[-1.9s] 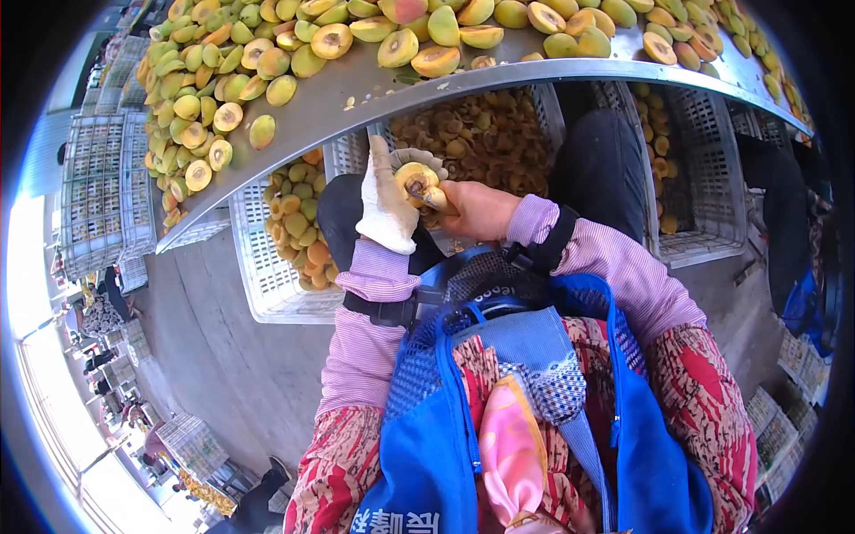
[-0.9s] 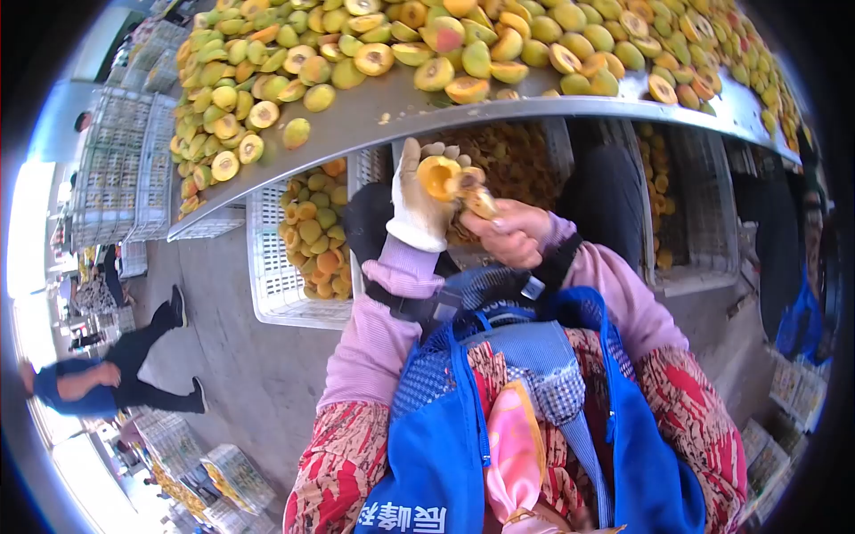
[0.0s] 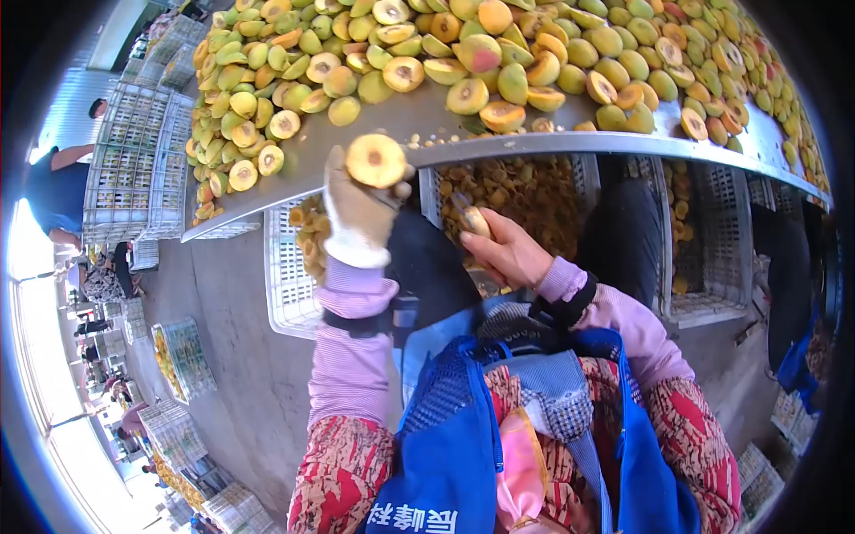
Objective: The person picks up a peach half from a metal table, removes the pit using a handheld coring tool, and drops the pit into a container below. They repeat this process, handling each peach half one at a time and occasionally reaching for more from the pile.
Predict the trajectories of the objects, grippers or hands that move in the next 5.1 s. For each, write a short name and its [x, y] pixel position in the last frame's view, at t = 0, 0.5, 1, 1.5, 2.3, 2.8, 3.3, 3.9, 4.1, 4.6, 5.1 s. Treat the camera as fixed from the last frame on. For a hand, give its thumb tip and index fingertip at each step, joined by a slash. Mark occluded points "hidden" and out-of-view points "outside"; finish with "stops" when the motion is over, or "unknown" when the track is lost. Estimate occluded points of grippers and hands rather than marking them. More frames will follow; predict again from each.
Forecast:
wooden-handled coring tool: [472, 218] [478, 222] [479, 232] [509, 233] [557, 183] [485, 232] [479, 219] [481, 232] [485, 239] [502, 253] [514, 262]
green-skinned peach half: [375, 160] [466, 204] [470, 212] [499, 209] hidden hidden hidden hidden hidden hidden hidden
pale yellow peach half: [466, 96] [466, 96] [466, 96] [466, 96] [484, 95] [454, 205] [460, 205] [472, 211] [482, 220] [492, 237] [498, 240]
left hand: [342, 149]/[381, 142] [436, 184]/[462, 180] [449, 181]/[468, 189] [475, 177]/[501, 183] [490, 97]/[461, 84] [422, 182]/[451, 175] [426, 184]/[454, 182] [453, 183]/[470, 188] [474, 189]/[485, 194] [492, 211]/[498, 212] [504, 222]/[510, 219]
right hand: [464, 243]/[469, 239] [468, 241]/[482, 229] [473, 256]/[477, 254] [514, 244]/[519, 261] [538, 186]/[540, 195] [478, 251]/[488, 238] [472, 238]/[487, 225] [479, 255]/[480, 241] [485, 263]/[483, 248] [495, 279]/[502, 276] [507, 287]/[518, 283]

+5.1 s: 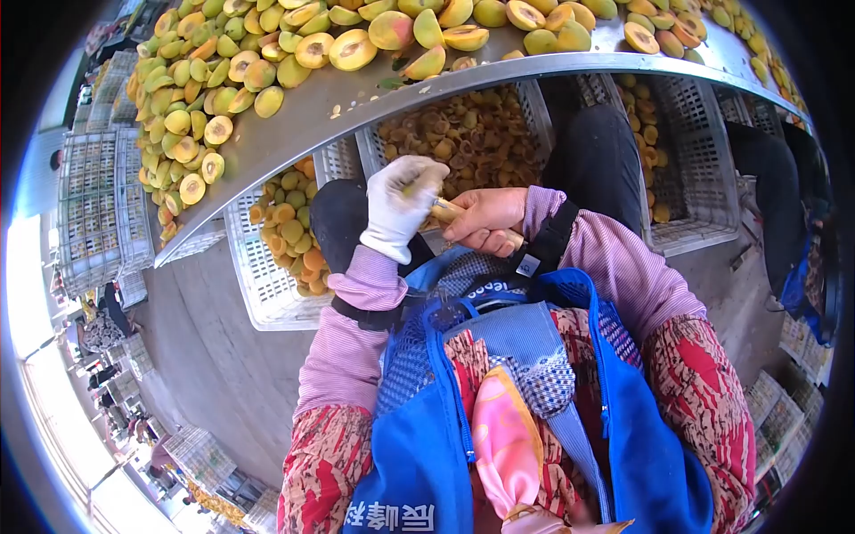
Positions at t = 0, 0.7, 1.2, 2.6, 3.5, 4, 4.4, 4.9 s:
wooden-handled coring tool: [449, 211] [456, 168] [448, 192] [412, 180] [427, 196] [431, 200] [429, 203] [435, 207]
yellow peach half: [353, 51] [353, 51] [356, 26] [383, 171] [401, 188] [413, 182] stops
left hand: [428, 171]/[436, 167] [291, 164]/[284, 161] [361, 43]/[340, 37] [333, 162]/[378, 142] [368, 162]/[400, 154] [383, 157]/[398, 155] [387, 158]/[399, 155] [399, 162]/[406, 154]
right hand: [446, 239]/[459, 233] [452, 198]/[461, 192] [451, 205]/[457, 190] [408, 199]/[426, 184] [424, 225]/[428, 219] [431, 232]/[427, 225] [430, 235]/[428, 229] [436, 239]/[444, 235]

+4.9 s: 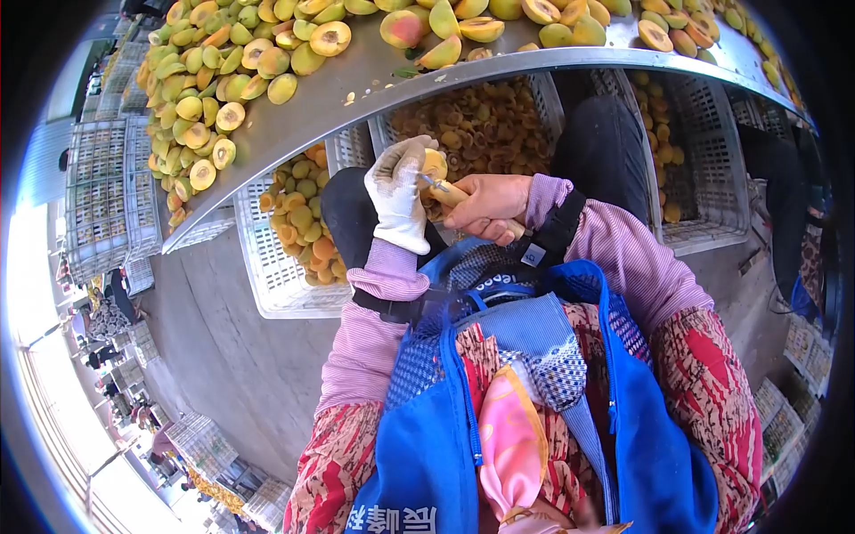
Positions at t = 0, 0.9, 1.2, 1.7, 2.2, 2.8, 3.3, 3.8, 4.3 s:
wooden-handled coring tool: [449, 194] [464, 203] [457, 199] [461, 149] [452, 150] [437, 153] [455, 129] [463, 133] [427, 164]
yellow peach half: [432, 170] [450, 179] [444, 156] hidden hidden hidden hidden hidden hidden
red-blushed peach half: [402, 28] [402, 28] [402, 28] [402, 28] [367, 31] [400, 147] [433, 161] [407, 145] [408, 151]
left hand: [413, 148]/[420, 141] [427, 155]/[452, 148] [399, 130]/[431, 120] [379, 48]/[349, 26] [375, 25]/[362, 16] [365, 144]/[396, 132] [401, 148]/[425, 138] [422, 158]/[405, 136] [376, 138]/[399, 128]
right hand: [449, 226]/[457, 223] [471, 235]/[475, 228] [478, 233]/[483, 227] [454, 169]/[468, 153] [480, 229]/[480, 215] [428, 182]/[441, 172] [448, 158]/[455, 144] [450, 161]/[460, 155] [424, 185]/[444, 171]

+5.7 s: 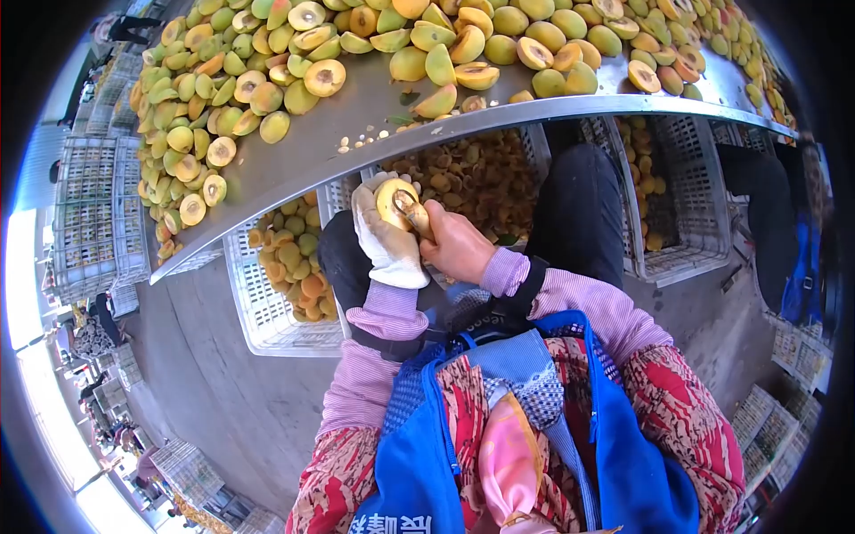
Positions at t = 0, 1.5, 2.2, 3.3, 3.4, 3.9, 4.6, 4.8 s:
wooden-handled coring tool: [417, 216] [425, 230] [427, 230] [419, 236] [420, 237] [418, 231] [434, 205] [425, 213]
red-blushed peach half: [397, 203] [413, 201] [419, 214] [413, 219] [414, 220] [408, 216] hidden hidden
left hand: [360, 190]/[386, 180] [393, 184]/[403, 178] [401, 184]/[413, 180] [388, 197]/[405, 188] [388, 197]/[405, 188] [382, 192]/[398, 185] [249, 228]/[231, 223] [401, 218]/[395, 194]
right hand: [425, 240]/[434, 223] [426, 265]/[413, 254] [432, 247]/[432, 234] [429, 257]/[431, 245] [427, 259]/[428, 247] [432, 255]/[436, 233] [444, 220]/[452, 208] [441, 218]/[444, 209]

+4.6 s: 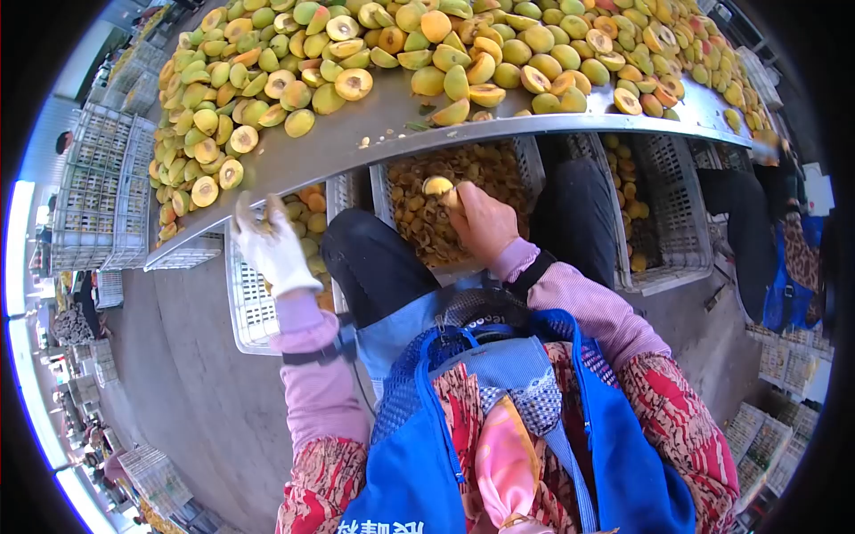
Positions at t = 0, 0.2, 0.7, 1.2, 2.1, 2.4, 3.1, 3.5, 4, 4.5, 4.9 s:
wooden-handled coring tool: [446, 195] [438, 201] [473, 186] [503, 151] [437, 205] [433, 210] [435, 212] [437, 221] [449, 205] [452, 211] [439, 215]
orange-fleshed peach half: [450, 113] [450, 113] [450, 113] [469, 149] [416, 196] [415, 196] [416, 200] [418, 202] [429, 192] [427, 192] [416, 203]
left hand: [279, 191]/[260, 186] [424, 191]/[417, 177] [449, 124]/[433, 110] [461, 161]/[473, 134] [379, 177]/[414, 174] [376, 176]/[418, 175] [380, 181]/[413, 180] [387, 180]/[421, 184] [411, 171]/[425, 168] [396, 181]/[423, 175] [380, 183]/[419, 177]
right hand: [454, 210]/[462, 199] [452, 207]/[455, 198] [479, 203]/[488, 189] [488, 163]/[483, 172] [436, 221]/[447, 207] [432, 225]/[443, 216] [441, 232]/[447, 218] [444, 242]/[444, 227] [444, 224]/[443, 211] [442, 231]/[444, 236] [435, 231]/[447, 218]

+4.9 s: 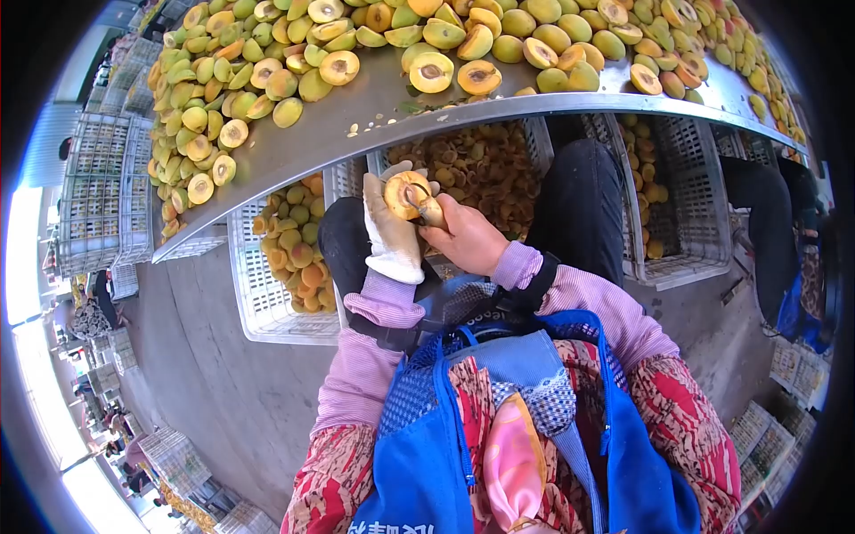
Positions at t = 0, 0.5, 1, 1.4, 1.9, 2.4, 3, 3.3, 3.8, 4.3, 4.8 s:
wooden-handled coring tool: [429, 210] [423, 206] [437, 217] [448, 230] [445, 239] [466, 255] [468, 204] [454, 188] [468, 163] [432, 196] [425, 196]
orange-fleshed peach half: [406, 195] [402, 193] [417, 202] [433, 216] [434, 216] hidden hidden hidden hidden hidden hidden
yellow-green peach half: [432, 72] [432, 72] [432, 72] [432, 72] [432, 72] [432, 72] [432, 72] [432, 72] [408, 127] [410, 186] [409, 187]
left hand: [364, 178]/[407, 168] [354, 178]/[403, 171] [388, 166]/[424, 180] [431, 179]/[448, 202] [422, 177]/[443, 195] [463, 217]/[469, 222] [275, 187]/[271, 184] [403, 74]/[380, 63] [413, 122]/[405, 101] [388, 177]/[407, 164] [371, 165]/[401, 164]
right hand: [425, 227]/[439, 212] [422, 225]/[427, 208] [438, 244]/[436, 234] [448, 264]/[454, 256] [440, 264]/[453, 264] [467, 280]/[474, 275] [462, 222]/[469, 214] [449, 209]/[462, 200] [453, 182]/[461, 179] [422, 214]/[436, 211] [416, 211]/[435, 204]

